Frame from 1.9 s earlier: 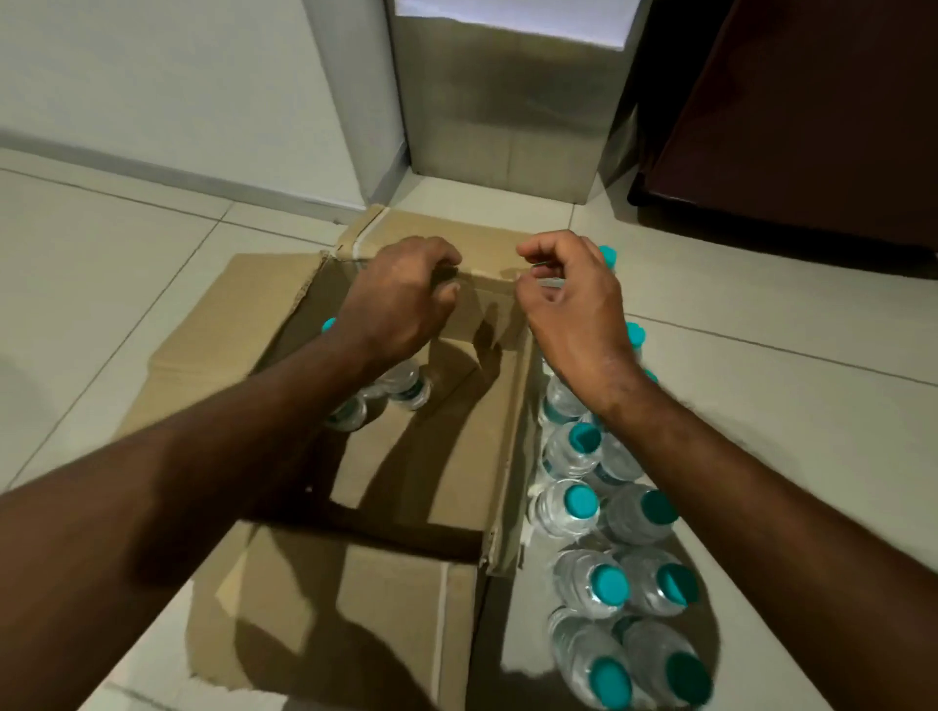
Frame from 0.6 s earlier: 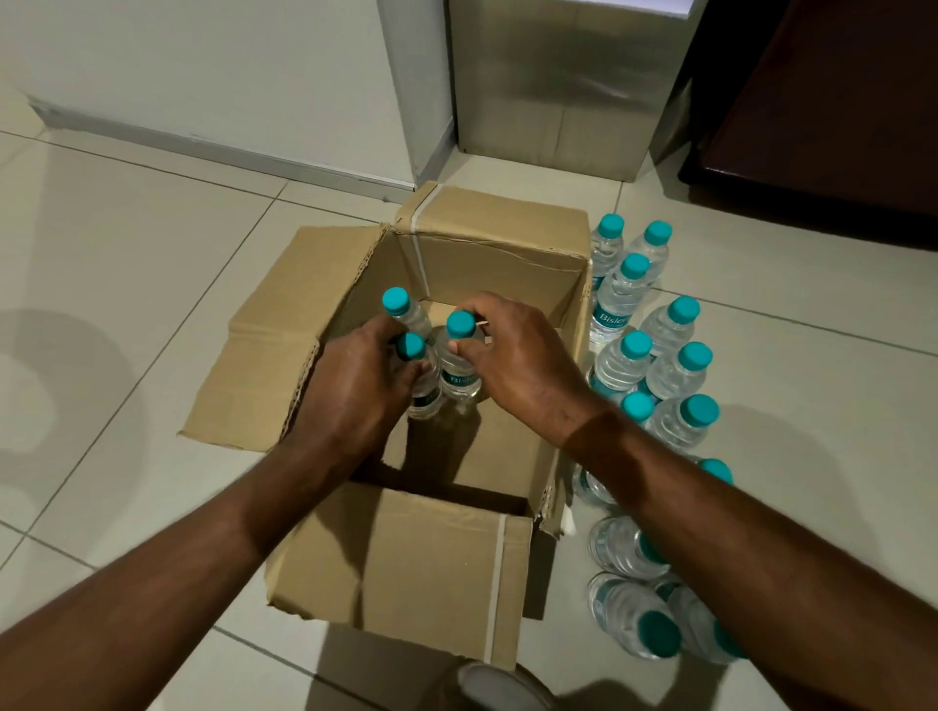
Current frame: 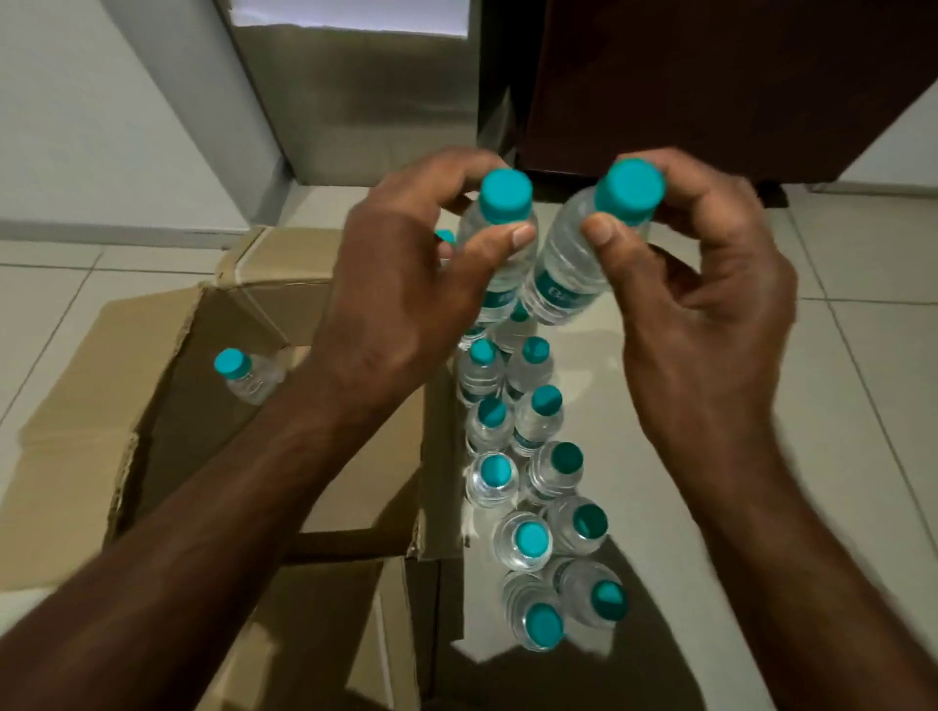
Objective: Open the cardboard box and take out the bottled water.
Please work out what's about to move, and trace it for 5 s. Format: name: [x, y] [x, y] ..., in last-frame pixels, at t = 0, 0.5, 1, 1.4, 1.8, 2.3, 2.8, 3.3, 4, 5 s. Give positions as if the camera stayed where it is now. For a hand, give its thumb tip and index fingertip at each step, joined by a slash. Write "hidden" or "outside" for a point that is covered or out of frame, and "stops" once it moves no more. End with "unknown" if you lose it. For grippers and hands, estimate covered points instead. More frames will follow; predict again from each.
small water bottle with teal cap: [495, 257] [626, 365] [607, 426] [600, 444] stops
small water bottle with teal cap: [580, 249] [679, 398] [631, 484] [621, 495] stops
small water bottle with teal cap: [252, 377] [252, 377] [252, 377] [252, 377] [252, 377] [252, 377] [252, 377] [254, 385] [414, 301] [586, 380]
left hand: [520, 209]/[506, 163] [648, 350]/[654, 318] [624, 423]/[629, 397] [613, 438]/[614, 416] [617, 439]/[620, 408] [449, 425]/[455, 384] [196, 460]/[143, 396] [196, 464]/[121, 408] [417, 407]/[373, 344] [457, 428]/[436, 347]
right hand: [610, 215]/[635, 163] [713, 381]/[725, 347] [653, 487]/[653, 453] [636, 508]/[636, 474] [642, 505]/[643, 464] [557, 434]/[561, 389] [202, 409]/[212, 341] [230, 403]/[230, 353] [386, 296]/[419, 235] [569, 386]/[589, 355]

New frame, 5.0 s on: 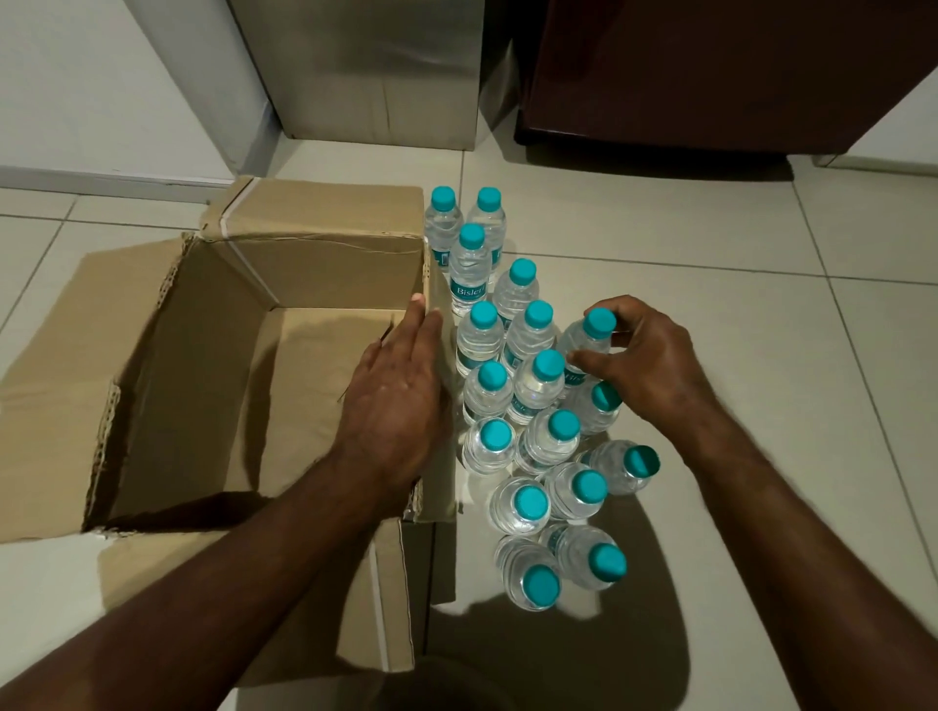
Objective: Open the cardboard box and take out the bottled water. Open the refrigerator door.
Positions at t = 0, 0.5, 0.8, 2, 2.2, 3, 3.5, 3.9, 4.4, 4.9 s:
left hand: [455, 392]/[435, 307] [445, 391]/[429, 305] [436, 388]/[424, 303] unknown
right hand: [570, 351]/[591, 320] [568, 352]/[580, 331] [567, 345]/[582, 298] outside unknown

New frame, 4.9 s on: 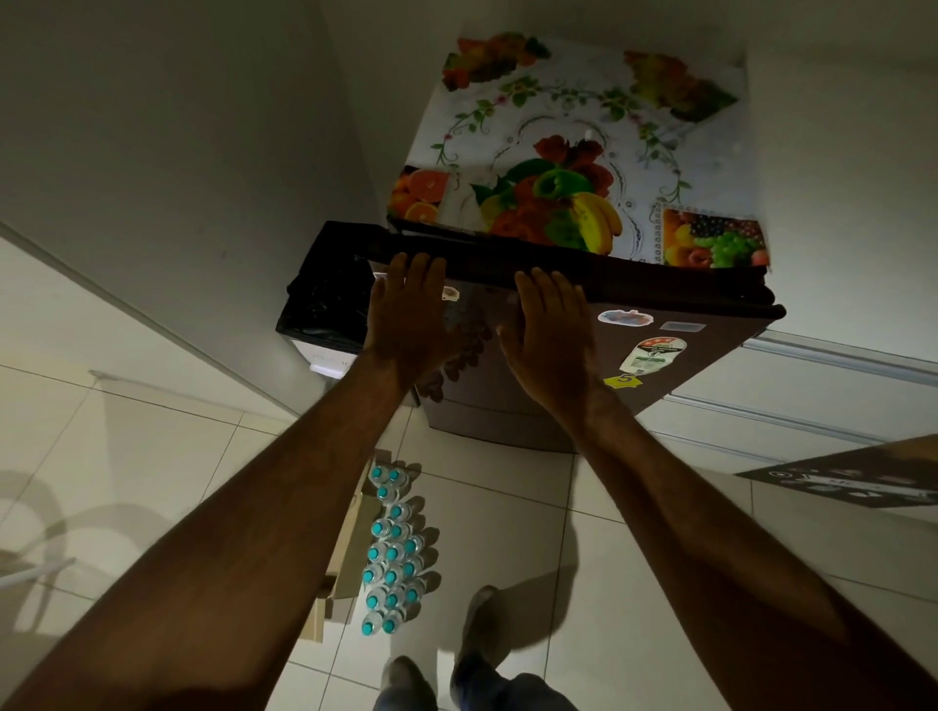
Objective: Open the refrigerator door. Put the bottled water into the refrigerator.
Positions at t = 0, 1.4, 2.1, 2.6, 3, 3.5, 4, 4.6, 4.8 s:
maroon refrigerator door: [542, 352] [609, 422] [683, 449] [719, 456] [717, 457] [761, 464] stops
left hand: [469, 317]/[434, 264] [650, 707]/[625, 689] outside outside outside [807, 642]/[798, 563] [540, 549]/[530, 493] [508, 455]/[498, 421] [507, 433]/[499, 403]
right hand: [504, 329]/[526, 278] [665, 634]/[675, 585] outside outside outside [919, 674]/outside [630, 565]/[643, 527] [546, 465]/[555, 437] [536, 439]/[545, 413]

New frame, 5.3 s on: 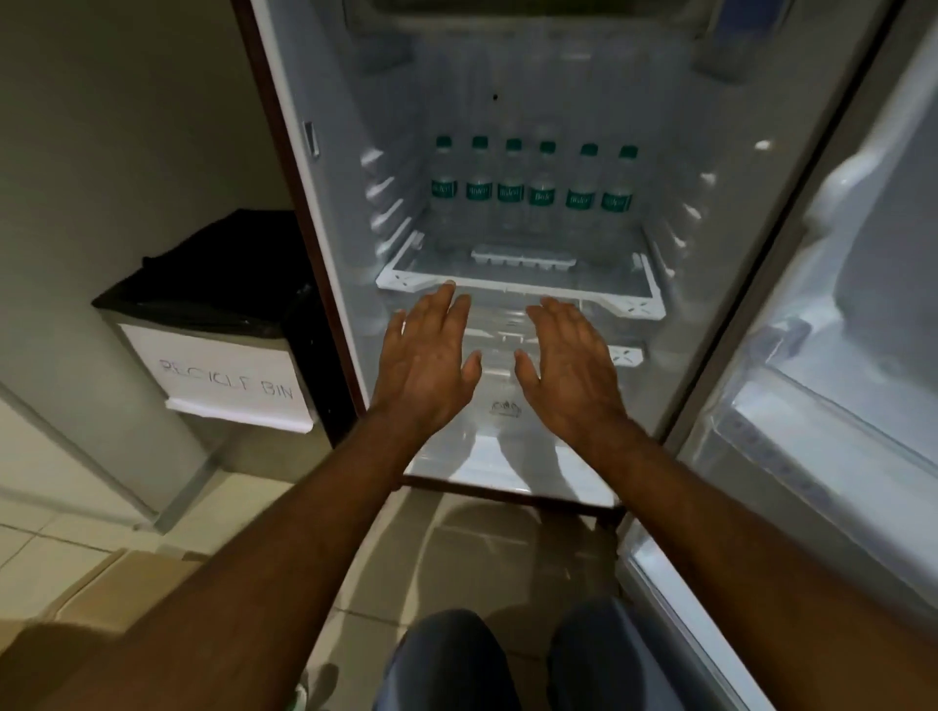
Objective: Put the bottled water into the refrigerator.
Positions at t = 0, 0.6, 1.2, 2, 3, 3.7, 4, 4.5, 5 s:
small water bottle with teal cap: [444, 182] [444, 182] [444, 182] [444, 182] [442, 174] [430, 200] [433, 204] [428, 216] [421, 221]
small water bottle with teal cap: [479, 182] [479, 182] [479, 182] [479, 182] [472, 194] [470, 210] [472, 207] [470, 215] [461, 223]
left hand: [476, 352]/[457, 292] [474, 228]/[450, 183] [443, 203]/[420, 169] [461, 166]/[428, 141] [436, 164]/[437, 156] [430, 170]/[420, 165] [451, 213]/[429, 198] [443, 235]/[425, 222] [435, 240]/[416, 226]
right hand: [521, 352]/[536, 306] [498, 226]/[516, 189] [473, 190]/[486, 158] [471, 148]/[475, 122] [460, 162]/[468, 163] [459, 174]/[469, 170] [454, 220]/[471, 205] [453, 244]/[472, 223] [448, 253]/[466, 229]

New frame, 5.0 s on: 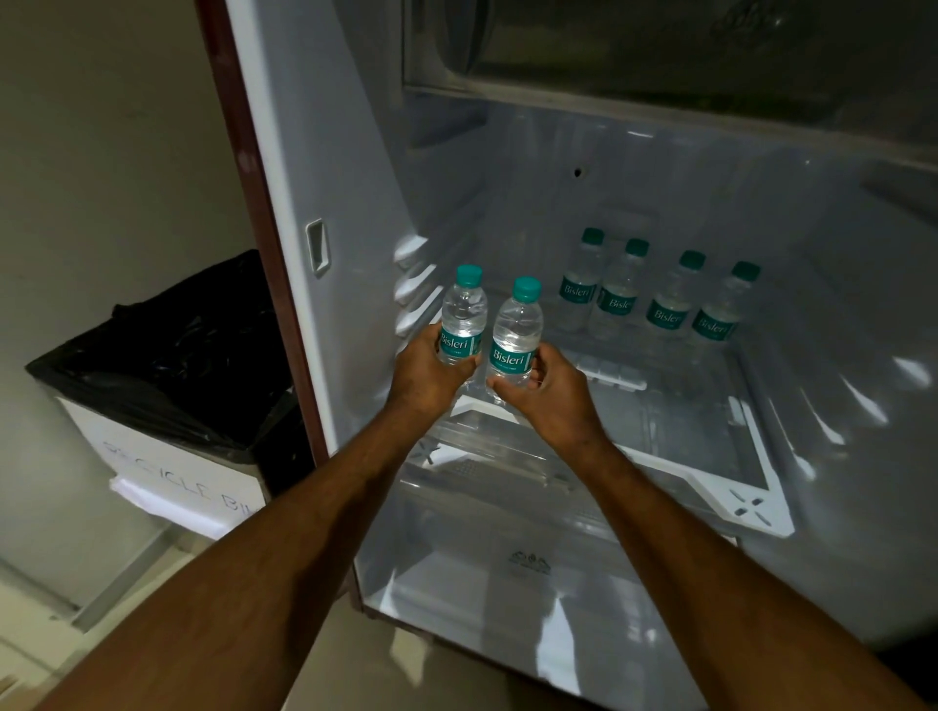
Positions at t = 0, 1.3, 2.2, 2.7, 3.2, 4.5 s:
small water bottle with teal cap: [580, 277] [580, 277] [580, 277] [581, 275] [577, 289] [585, 352]
small water bottle with teal cap: [620, 289] [620, 289] [620, 289] [611, 286] [606, 295] [635, 360]
left hand: [477, 356]/[454, 329] [529, 422]/[522, 399] [605, 316]/[562, 286] [586, 298]/[550, 274] [576, 317]/[556, 292] [603, 391]/[574, 352]
right hand: [491, 379]/[519, 344] [592, 373]/[601, 354] [621, 262]/[644, 223] [617, 250]/[634, 246] [610, 259]/[626, 258] [619, 362]/[638, 343]

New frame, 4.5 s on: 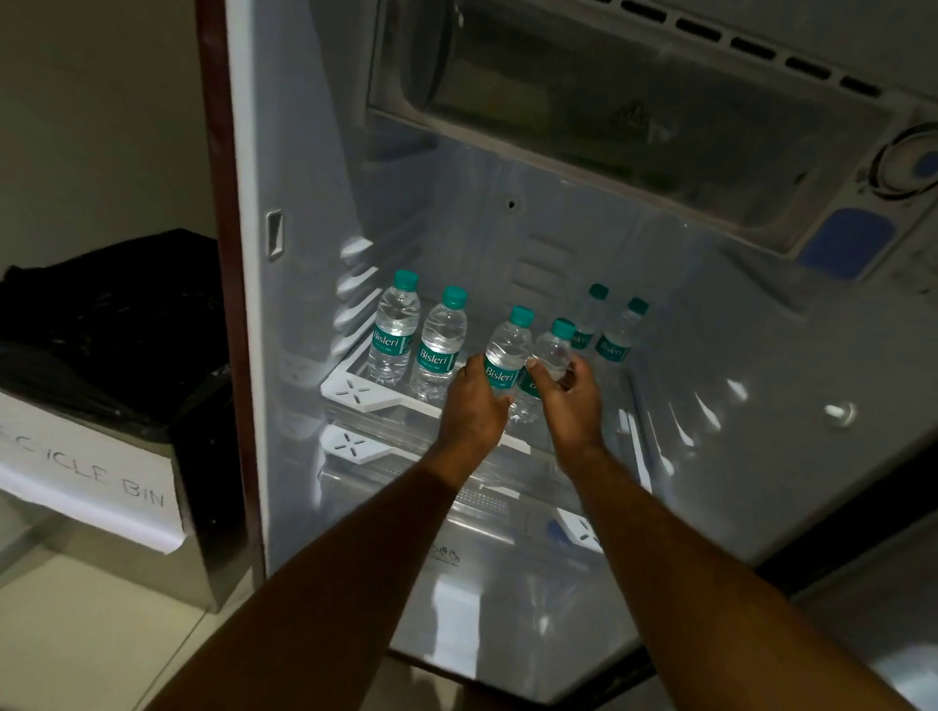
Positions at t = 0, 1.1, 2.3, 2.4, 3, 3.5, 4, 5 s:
small water bottle with teal cap: [504, 359] [494, 361] [522, 333] stops
small water bottle with teal cap: [544, 368] [529, 377] hidden hidden [529, 389] stops
small water bottle with teal cap: [585, 324] [585, 324] [585, 324] [585, 324] [585, 324] [582, 330] [580, 336] [580, 401]
small water bottle with teal cap: [619, 337] [619, 337] [619, 337] [619, 337] [619, 337] [616, 345] [613, 351] [625, 415]
left hand: [517, 395]/[495, 360] [496, 402]/[471, 365] [587, 356]/[586, 323] [606, 324]/[604, 293] [597, 301]/[579, 267] unknown
right hand: [531, 370]/[549, 356] [500, 404]/[534, 380] [621, 346]/[618, 348] [632, 331]/[637, 327] [626, 315]/[633, 289] unknown

